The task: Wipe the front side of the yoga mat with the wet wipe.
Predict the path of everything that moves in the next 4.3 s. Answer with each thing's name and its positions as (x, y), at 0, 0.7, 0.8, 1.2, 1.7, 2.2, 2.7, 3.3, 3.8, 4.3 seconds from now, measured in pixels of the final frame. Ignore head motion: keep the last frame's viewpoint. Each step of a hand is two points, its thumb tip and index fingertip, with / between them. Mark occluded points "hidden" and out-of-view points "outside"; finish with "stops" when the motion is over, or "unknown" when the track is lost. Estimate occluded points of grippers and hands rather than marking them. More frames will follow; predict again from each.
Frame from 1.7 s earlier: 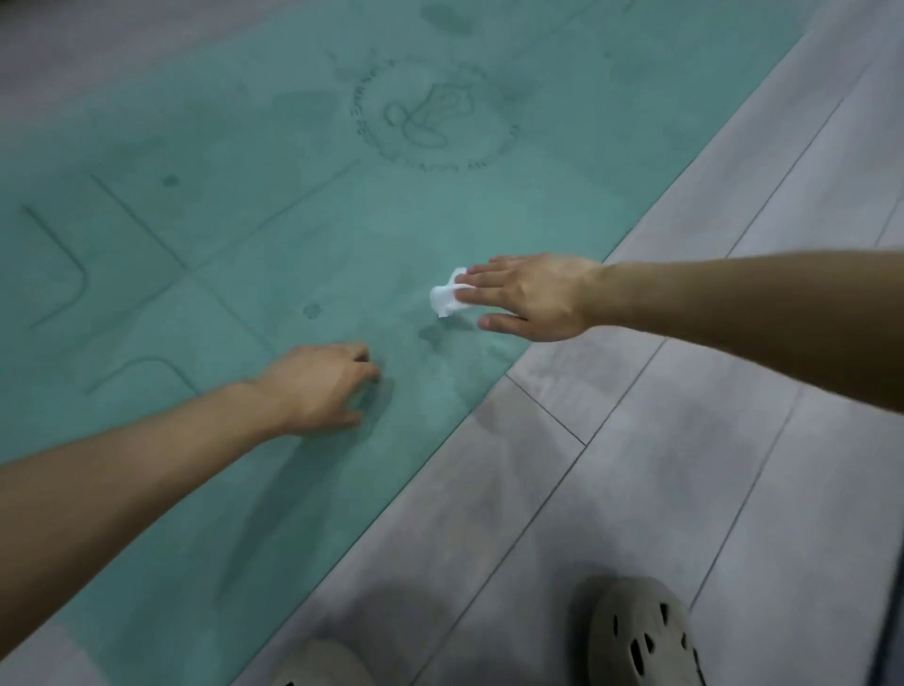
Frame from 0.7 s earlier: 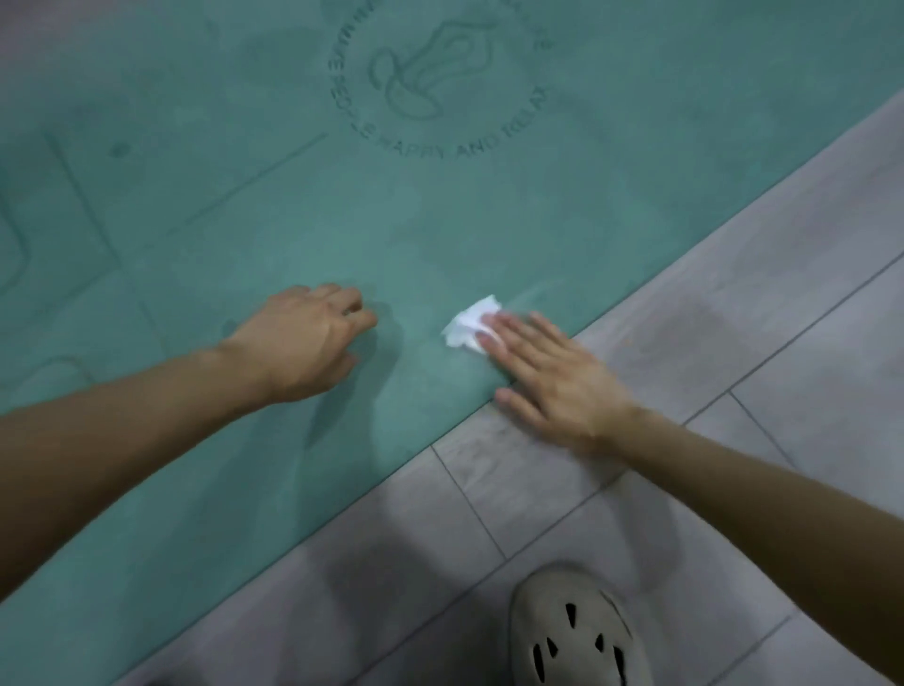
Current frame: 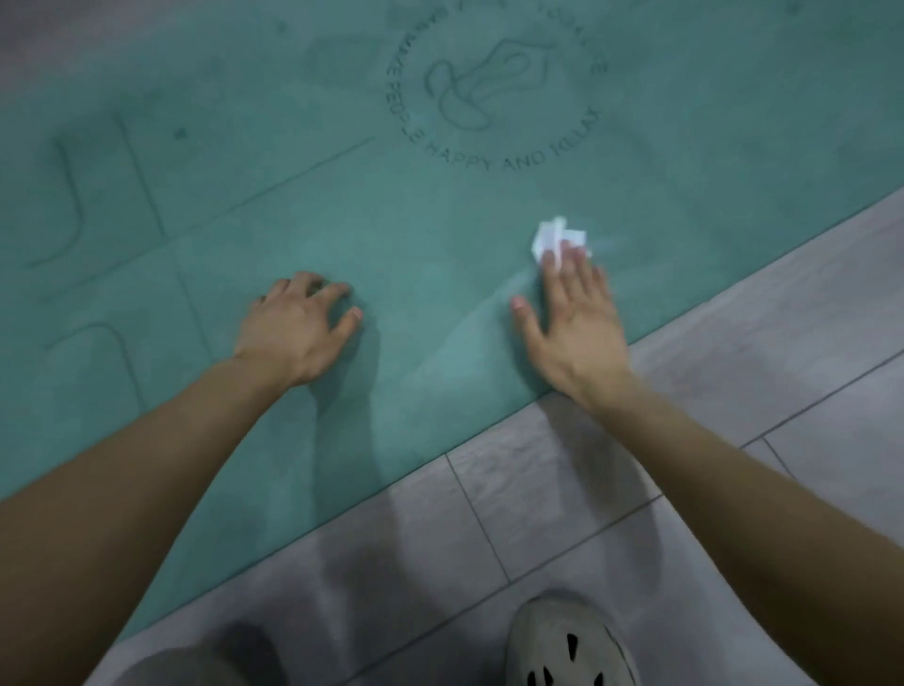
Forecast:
white wet wipe: (558, 240) (409, 276) (406, 279) (420, 275) (464, 220) (382, 277) (418, 199) (318, 227) (243, 290) (237, 289)
left hand: (362, 310)/(344, 286) (329, 331)/(346, 282) (324, 331)/(348, 279) (321, 326)/(352, 279) (316, 338)/(348, 276) (312, 338)/(351, 277) (272, 317)/(286, 274) (257, 328)/(254, 246) (258, 327)/(235, 240) (258, 332)/(200, 249)
right hand: (521, 293)/(559, 242) (416, 327)/(415, 276) (425, 317)/(409, 264) (397, 331)/(395, 279) (443, 249)/(465, 198) (386, 337)/(373, 278) (403, 243)/(426, 193) (310, 289)/(328, 226) (267, 350)/(257, 292) (278, 330)/(248, 280)

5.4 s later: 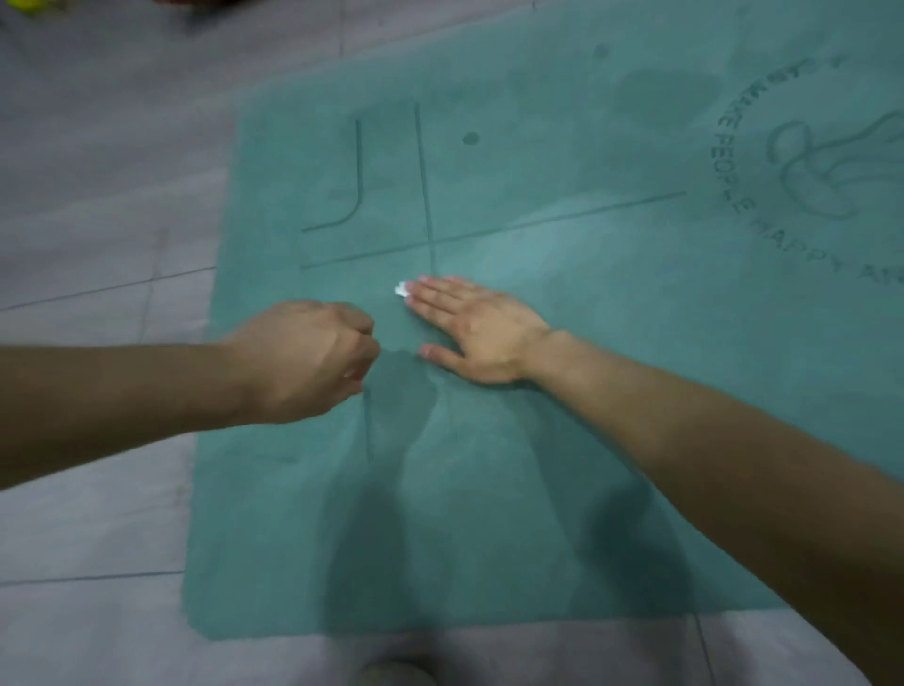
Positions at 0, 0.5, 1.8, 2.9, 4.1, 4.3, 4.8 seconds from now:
white wet wipe: (404, 290) (496, 231) (712, 406) (492, 342) (711, 285) (704, 264) (712, 253)
left hand: (367, 384)/(351, 372) (357, 376)/(372, 375) (576, 442)/(585, 414) (520, 339)/(493, 329) (673, 274)/(657, 271) (658, 236)/(665, 246) (651, 230)/(661, 249)
right hand: (423, 347)/(415, 293) (489, 279)/(503, 233) (759, 446)/(755, 430) (505, 315)/(512, 319) (760, 275)/(756, 284) (736, 265)/(724, 253) (732, 235)/(738, 245)

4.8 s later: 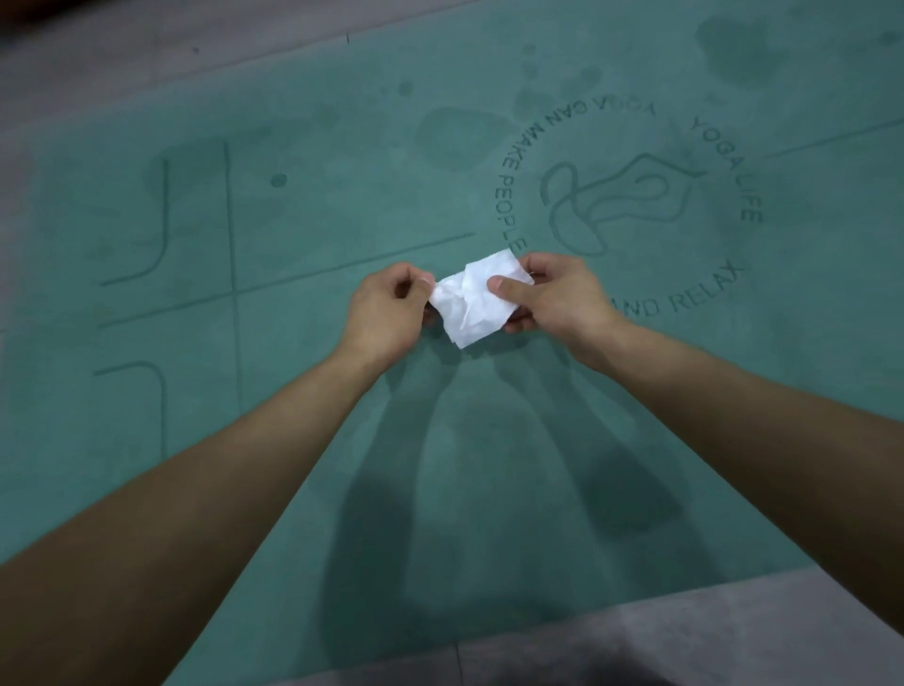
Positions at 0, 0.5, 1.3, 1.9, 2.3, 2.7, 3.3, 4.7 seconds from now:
white wet wipe: (479, 298) (493, 296) (485, 251) (547, 188) (537, 207) (528, 225) (608, 192) (634, 243)
left hand: (425, 279)/(434, 296) (391, 356)/(374, 249) (386, 366)/(373, 236) (385, 365)/(376, 234) (388, 362)/(378, 231) (389, 364)/(379, 232) (389, 365)/(375, 233) (484, 436)/(430, 320)
right hand: (491, 283)/(500, 290) (475, 350)/(481, 288) (497, 262)/(484, 223) (498, 227)/(527, 184) (481, 217)/(500, 176) (504, 220)/(523, 178) (548, 233)/(581, 185) (604, 268)/(632, 215)

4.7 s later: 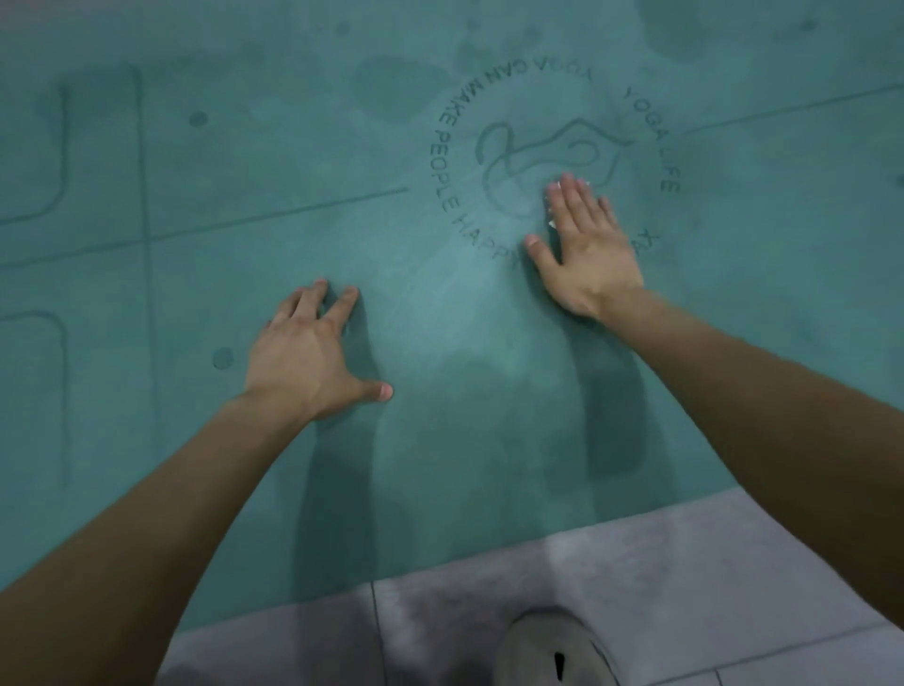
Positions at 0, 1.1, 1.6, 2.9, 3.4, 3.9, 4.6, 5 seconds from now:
white wet wipe: (558, 206) (447, 392) (477, 382) hidden hidden hidden hidden (819, 460)
left hand: (406, 390)/(356, 275) (439, 458)/(415, 313) (442, 462)/(412, 320) (459, 502)/(484, 371) (458, 501)/(481, 373) (456, 499)/(480, 368) (486, 474)/(479, 377) (562, 457)/(566, 374)
right hand: (528, 230)/(559, 179) (455, 471)/(439, 394) (480, 434)/(479, 366) (510, 517)/(511, 439) (568, 484)/(580, 416) (627, 483)/(650, 421) (645, 473)/(696, 420) (800, 450)/(848, 412)

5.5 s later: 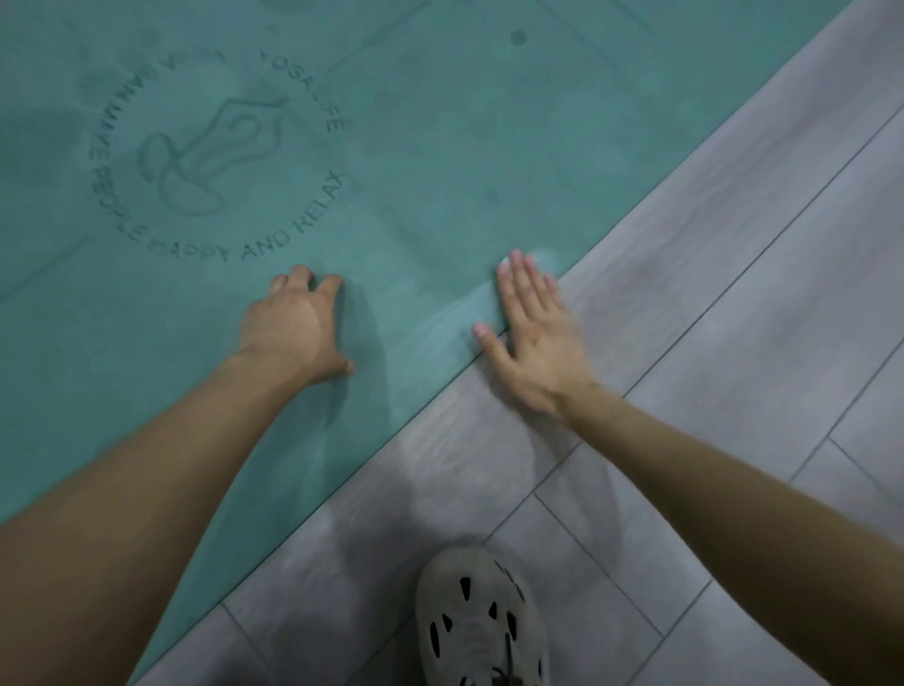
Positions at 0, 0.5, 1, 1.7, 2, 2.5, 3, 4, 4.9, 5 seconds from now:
white wet wipe: (507, 266) (469, 270) (419, 306) (519, 165) (351, 294) (384, 188) (396, 148) (353, 103) (264, 107) (174, 218)
left hand: (358, 377)/(336, 289) (360, 379)/(334, 289) (364, 377)/(338, 285) (363, 376)/(339, 281) (364, 375)/(338, 280) (305, 307)/(263, 226) (294, 294)/(236, 198) (266, 277)/(228, 187) (211, 265)/(162, 171) (183, 270)/(137, 181)
right hand: (482, 319)/(510, 262) (449, 339)/(466, 267) (419, 385)/(413, 312) (487, 177)/(529, 142) (380, 345)/(350, 290) (383, 239)/(384, 183) (381, 163)/(399, 120) (327, 125)/(353, 84) (241, 161)/(270, 110) (198, 276)/(182, 220)

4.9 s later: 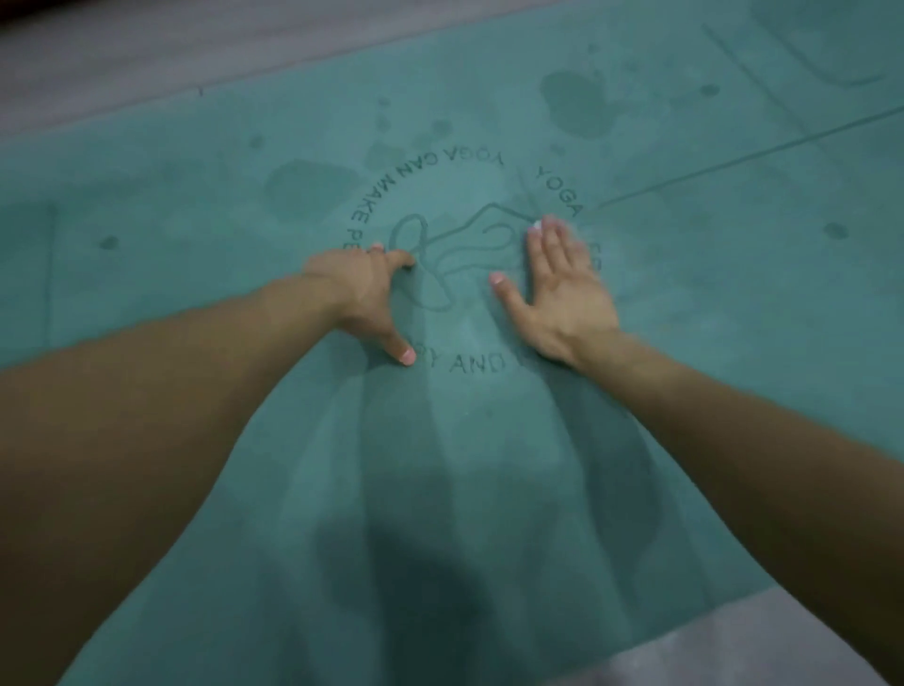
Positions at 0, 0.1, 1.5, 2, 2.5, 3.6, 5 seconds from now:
white wet wipe: (538, 228) (413, 310) (394, 247) (522, 213) (505, 284) (446, 548) (633, 360)
left hand: (428, 370)/(416, 255) (399, 364)/(391, 257) (327, 387)/(297, 269) (332, 385)/(302, 269) (325, 386)/(290, 289) (441, 486)/(436, 422) (470, 354)/(413, 376)
right hand: (496, 274)/(535, 227) (413, 378)/(414, 308) (384, 263)/(388, 221) (498, 232)/(527, 195) (487, 348)/(509, 280) (435, 669)/(441, 551) (627, 423)/(632, 349)

